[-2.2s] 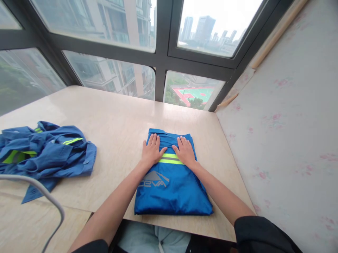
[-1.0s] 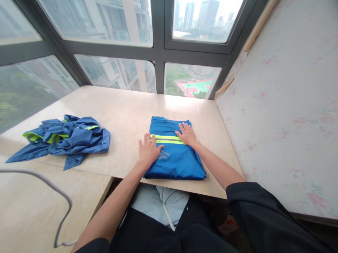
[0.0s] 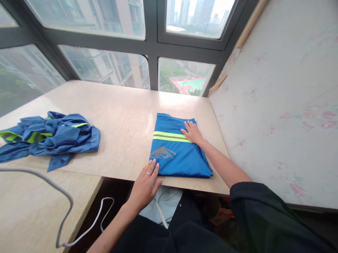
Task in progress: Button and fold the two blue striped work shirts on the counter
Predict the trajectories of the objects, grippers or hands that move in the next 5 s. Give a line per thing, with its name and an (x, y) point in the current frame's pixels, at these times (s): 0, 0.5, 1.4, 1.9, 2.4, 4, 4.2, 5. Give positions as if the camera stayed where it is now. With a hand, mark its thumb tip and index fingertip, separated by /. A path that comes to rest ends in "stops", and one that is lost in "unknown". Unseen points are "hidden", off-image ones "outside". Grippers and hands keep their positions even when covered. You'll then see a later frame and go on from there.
bright blue CEVA striped shirt: (178, 146) (202, 144) (197, 142) (185, 153) stops
purple-blue short-sleeved striped shirt: (53, 137) (53, 137) (53, 137) (53, 137) (53, 137) (126, 141) (125, 143) (109, 152)
left hand: (160, 180)/(160, 164) (185, 175)/(186, 162) (183, 180)/(181, 161) (133, 163)/(138, 159) (122, 158)/(126, 154) (133, 153)/(134, 153) (124, 158)/(127, 158) (57, 188)/(1, 208)
right hand: (182, 130)/(185, 122) (203, 129)/(206, 123) (171, 147)/(169, 134) (150, 152)/(148, 151) (148, 155)/(147, 153) (156, 148)/(164, 136) (155, 149)/(163, 136) (150, 148)/(155, 137)

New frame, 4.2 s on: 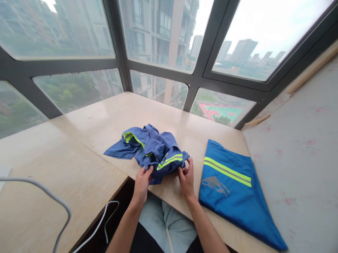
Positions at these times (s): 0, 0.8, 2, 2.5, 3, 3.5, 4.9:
purple-blue short-sleeved striped shirt: (153, 151) (135, 153) (141, 167) (138, 164) (160, 171) (164, 182) (163, 145)
left hand: (155, 166)/(155, 166) (106, 172)/(75, 172) (117, 188)/(117, 179) (98, 160)/(104, 153) (108, 114)/(112, 118) (141, 128)/(151, 132) (109, 110)/(101, 108)
right hand: (180, 168)/(190, 156) (182, 166)/(187, 156) (142, 140)/(137, 139) (176, 113)/(179, 116) (192, 97)/(193, 94) (190, 126)/(188, 126) (223, 125)/(225, 121)

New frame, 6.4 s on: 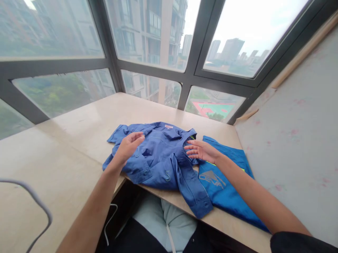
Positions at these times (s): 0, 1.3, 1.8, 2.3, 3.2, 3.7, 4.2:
purple-blue short-sleeved striped shirt: (157, 156) (164, 151) (166, 152) (169, 142) (159, 155) (159, 153) (161, 148)
left hand: (146, 137)/(144, 135) (140, 158)/(140, 152) (145, 152)/(138, 149) (125, 140)/(126, 143) (139, 195)/(133, 191) (138, 194)/(147, 178) (129, 158)/(128, 155)
right hand: (190, 142)/(188, 143) (178, 157)/(177, 151) (187, 162)/(185, 163) (217, 138)/(218, 139) (183, 197)/(176, 174) (181, 193)/(172, 178) (187, 155)/(186, 157)

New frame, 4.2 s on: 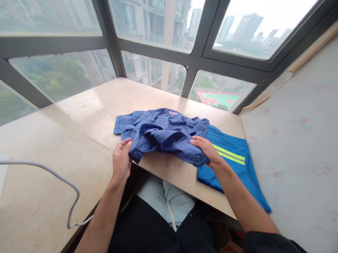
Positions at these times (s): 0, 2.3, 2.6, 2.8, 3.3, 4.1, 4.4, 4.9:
purple-blue short-sleeved striped shirt: (164, 134) (155, 138) (155, 137) (156, 137) (159, 137) stops
right hand: (189, 141)/(188, 142) (181, 138)/(183, 127) (184, 144)/(184, 131) (183, 139)/(179, 130) (178, 151)/(174, 142) (170, 155)/(165, 144) (173, 153)/(168, 147) (184, 149)/(182, 140)

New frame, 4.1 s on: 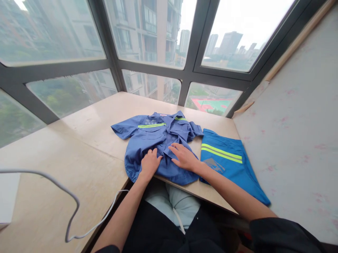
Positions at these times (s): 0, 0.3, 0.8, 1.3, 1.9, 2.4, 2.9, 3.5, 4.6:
left hand: (161, 156)/(156, 150) (159, 155)/(157, 157) (160, 148)/(162, 149) (165, 181)/(167, 183) (169, 174)/(169, 175) (173, 185)/(173, 185) (168, 176)/(168, 184) (177, 180)/(174, 186) (179, 175)/(177, 180)
right hand: (174, 158)/(167, 148) (176, 156)/(170, 151) (185, 151)/(183, 144) (178, 154)/(176, 155) (185, 162)/(184, 167) (183, 157)/(181, 158) (184, 163)/(185, 171) (177, 166)/(178, 169) (183, 172)/(178, 171)

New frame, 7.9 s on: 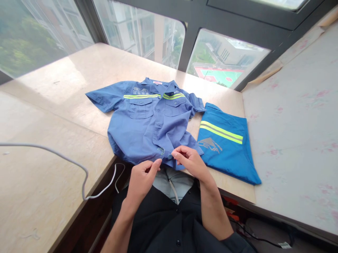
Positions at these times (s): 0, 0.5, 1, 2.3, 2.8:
purple-blue short-sleeved striped shirt: (151, 121) (151, 128) (153, 129) (153, 116) (152, 115)
left hand: (159, 160)/(158, 171) (121, 136)/(116, 132) (118, 103)/(121, 111) (117, 107)/(116, 111) (116, 135)/(114, 139)
right hand: (172, 153)/(173, 157) (185, 127)/(184, 121) (194, 113)/(199, 98) (189, 113)/(187, 110) (182, 127)/(189, 129)

